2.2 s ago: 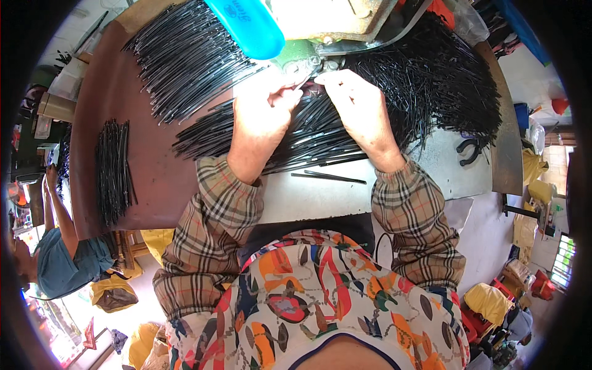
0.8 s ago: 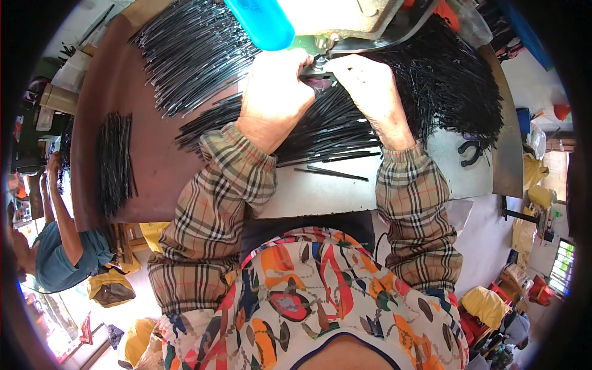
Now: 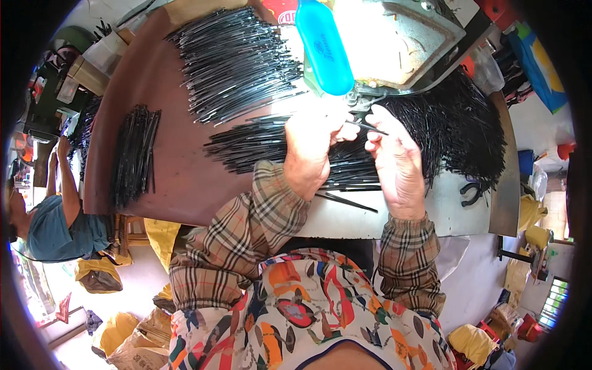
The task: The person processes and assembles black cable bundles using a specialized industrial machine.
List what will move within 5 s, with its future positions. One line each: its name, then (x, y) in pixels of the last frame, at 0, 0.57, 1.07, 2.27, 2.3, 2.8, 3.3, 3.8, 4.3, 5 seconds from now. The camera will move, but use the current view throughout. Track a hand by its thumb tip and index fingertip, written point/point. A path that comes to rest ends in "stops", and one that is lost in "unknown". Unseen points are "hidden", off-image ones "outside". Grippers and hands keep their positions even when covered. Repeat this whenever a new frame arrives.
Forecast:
short black metal rib: (366, 127) (386, 146) (387, 141) (376, 122) (375, 122) (373, 125) (379, 118) (376, 112) (377, 111) (382, 97)
long black metal rib: hidden (291, 95) (309, 94) (341, 104) (341, 105) (340, 109) (333, 104) (338, 108) (341, 105) (337, 92)
left hand: (338, 116)/(342, 111) (284, 101)/(289, 91) (299, 97)/(312, 88) (346, 110)/(347, 106) (347, 110)/(348, 107) (344, 103)/(340, 106) (313, 123)/(316, 122) (326, 108)/(327, 115) (329, 103)/(329, 112) (338, 84)/(342, 94)
right hand: (392, 130)/(378, 109) (368, 136)/(362, 130) (363, 133)/(353, 124) (358, 109)/(351, 105) (359, 109)/(351, 105) (364, 108)/(353, 111) (368, 102)/(361, 107) (376, 108)/(373, 108) (379, 106)/(374, 105) (382, 97)/(377, 96)

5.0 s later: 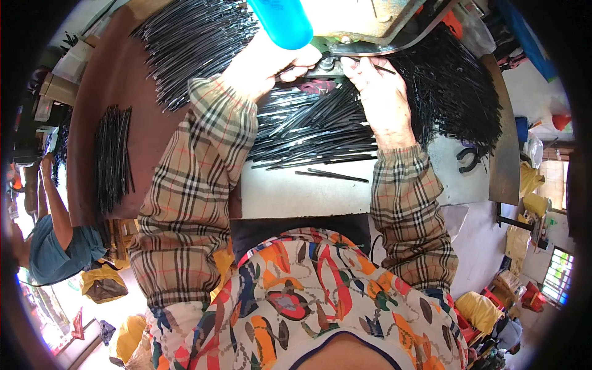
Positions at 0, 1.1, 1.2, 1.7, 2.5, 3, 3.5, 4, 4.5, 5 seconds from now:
short black metal rib: (363, 60) (358, 60) (363, 60) (351, 110) (271, 131) (285, 155) (295, 116) (300, 112) (301, 112) (308, 98)
long black metal rib: (310, 57) (312, 56) (317, 56) (331, 103) (274, 141) (283, 168) (299, 136) (301, 136) (300, 139) (305, 131)
thin black wire rod: hidden hidden hidden hidden hidden hidden (340, 79) (332, 148) (331, 147) (330, 136)
left hand: (309, 49)/(316, 60) (309, 51)/(306, 60) (314, 51)/(307, 59) (287, 94)/(289, 80) (270, 104)/(273, 84) (299, 104)/(302, 84) (314, 95)/(315, 85) (318, 99)/(317, 89) (321, 100)/(317, 90) (327, 86)/(324, 80)
right hand: (362, 60)/(357, 59) (362, 62)/(356, 58) (369, 63)/(362, 57) (387, 123)/(384, 122) (440, 124)/(442, 118) (341, 140)/(344, 133) (349, 89)/(340, 93) (332, 82)/(325, 84) (329, 82)/(324, 82) (335, 73)/(327, 73)

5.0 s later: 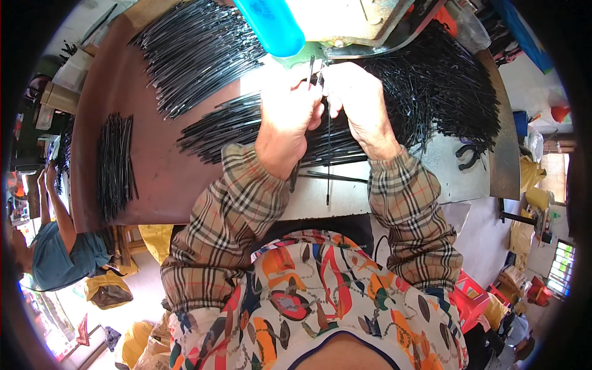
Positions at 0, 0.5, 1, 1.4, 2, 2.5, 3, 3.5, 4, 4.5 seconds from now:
short black metal rib: (306, 102) (309, 99) (300, 108) (292, 107) (303, 102) (305, 100) (307, 101) (307, 103) (310, 92) (131, 139)
long black metal rib: (304, 134) (307, 131) (303, 134) (292, 126) (304, 129) (307, 126) (309, 131) (310, 131) (314, 108) (132, 137)
thin black wire rod: (329, 139) (335, 134) (339, 141) (330, 133) (316, 132) (318, 130) (321, 134) (333, 135) (325, 131) (131, 141)
left hand: (324, 90)/(321, 84) (327, 88)/(331, 83) (309, 124)/(314, 132) (298, 123)/(307, 121) (310, 121)/(318, 119) (314, 114)/(319, 114) (314, 115)/(322, 119) (315, 113)/(324, 113) (321, 108)/(328, 112) (135, 147)/(129, 137)
right hand: (331, 76)/(324, 77) (339, 75)/(327, 77) (336, 73)/(327, 80) (337, 79)/(326, 77) (336, 79)/(323, 76) (336, 73)/(323, 73) (340, 76)/(325, 73) (335, 70)/(326, 79) (333, 75)/(322, 75) (349, 185)/(354, 176)

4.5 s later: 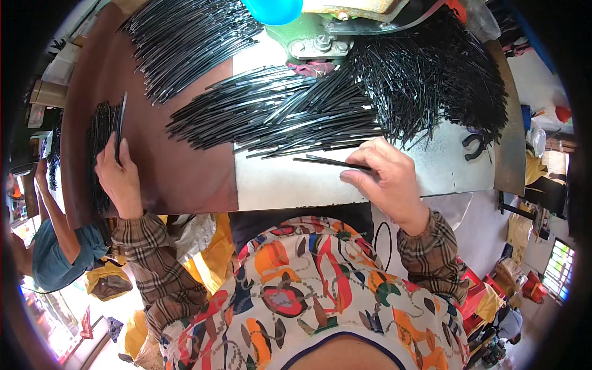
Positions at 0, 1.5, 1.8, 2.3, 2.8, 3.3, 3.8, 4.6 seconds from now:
short black metal rib: (339, 163) (293, 160) (318, 163) (308, 131) (297, 100) (310, 68) (312, 65) (311, 47)
short black metal rib: (314, 161) (314, 161) (314, 161) (321, 186) (318, 151) stops
left hand: (124, 137)/(117, 128) (263, 164)/(265, 161) (291, 172)/(312, 161) (301, 187)/(314, 182) (294, 108)/(302, 104) (302, 81)/(310, 74) (299, 81)/(307, 69) (298, 53)/(305, 47)
right hand: (349, 172)/(355, 163) (320, 163)/(324, 158) (343, 156)/(345, 148) (423, 84)/(423, 78) (376, 76)/(369, 72) (336, 74)/(329, 68) (336, 70)/(333, 68) (344, 55)/(334, 51)

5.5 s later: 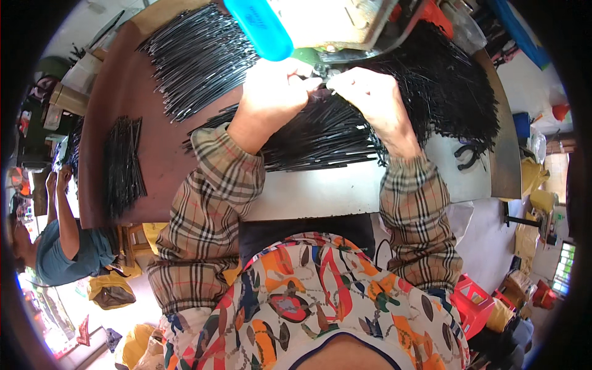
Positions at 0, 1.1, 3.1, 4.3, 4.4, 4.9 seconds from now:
short black metal rib: (313, 79) (366, 115) (356, 107) (349, 108) (350, 108) (349, 94)
long black metal rib: hidden hidden (260, 77) (311, 94) (312, 94) (313, 81)
left hand: (308, 79)/(310, 72) (222, 45)/(210, 26) (256, 72)/(256, 66) (312, 106)/(314, 93) (313, 104)/(317, 92) (318, 83)/(323, 78)
right hand: (341, 87)/(336, 86) (355, 106)/(354, 103) (330, 106)/(321, 104) (332, 100)/(322, 97) (333, 99)/(323, 97) (338, 85)/(327, 82)

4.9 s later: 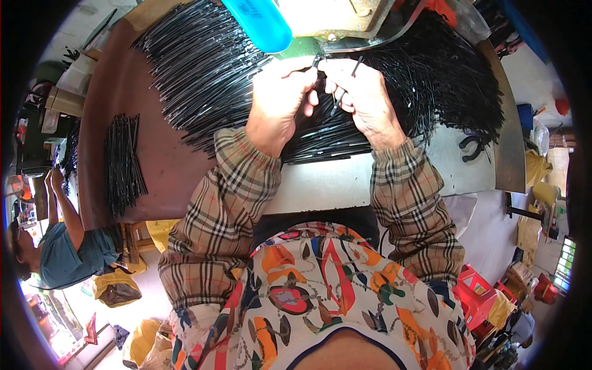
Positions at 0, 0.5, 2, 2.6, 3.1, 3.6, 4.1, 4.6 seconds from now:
short black metal rib: (348, 83) (349, 83) (350, 72) (354, 64) (354, 57) (357, 57) (344, 94) (306, 131)
long black metal rib: (311, 70) (306, 73) (309, 74) (311, 65) (310, 58) (312, 52) (322, 91) (311, 138)
left hand: (316, 73)/(321, 67) (315, 70)/(313, 70) (292, 79)/(300, 81) (301, 64)/(304, 69) (303, 55)/(299, 66) (298, 43)/(302, 50) (292, 92)/(291, 84) (274, 99)/(291, 91)
right hand: (337, 74)/(325, 72) (336, 69)/(324, 71) (348, 70)/(340, 72) (351, 59)/(343, 59) (358, 57)/(346, 53) (365, 61)/(348, 54) (374, 95)/(373, 96) (466, 127)/(470, 122)

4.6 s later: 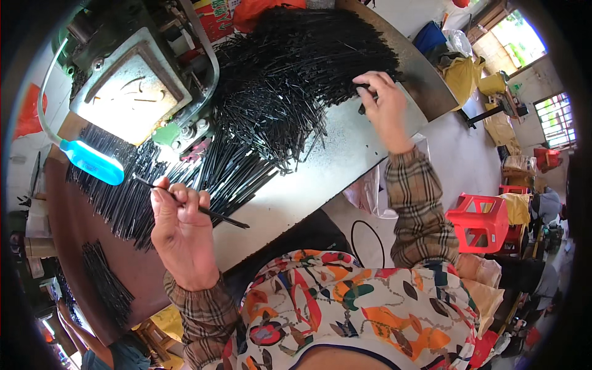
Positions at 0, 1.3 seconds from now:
short black metal rib: (192, 205) (197, 189)
left hand: (156, 198)/(164, 184) (194, 169)/(193, 155)
right hand: (357, 89)/(358, 82) (205, 150)/(201, 152)

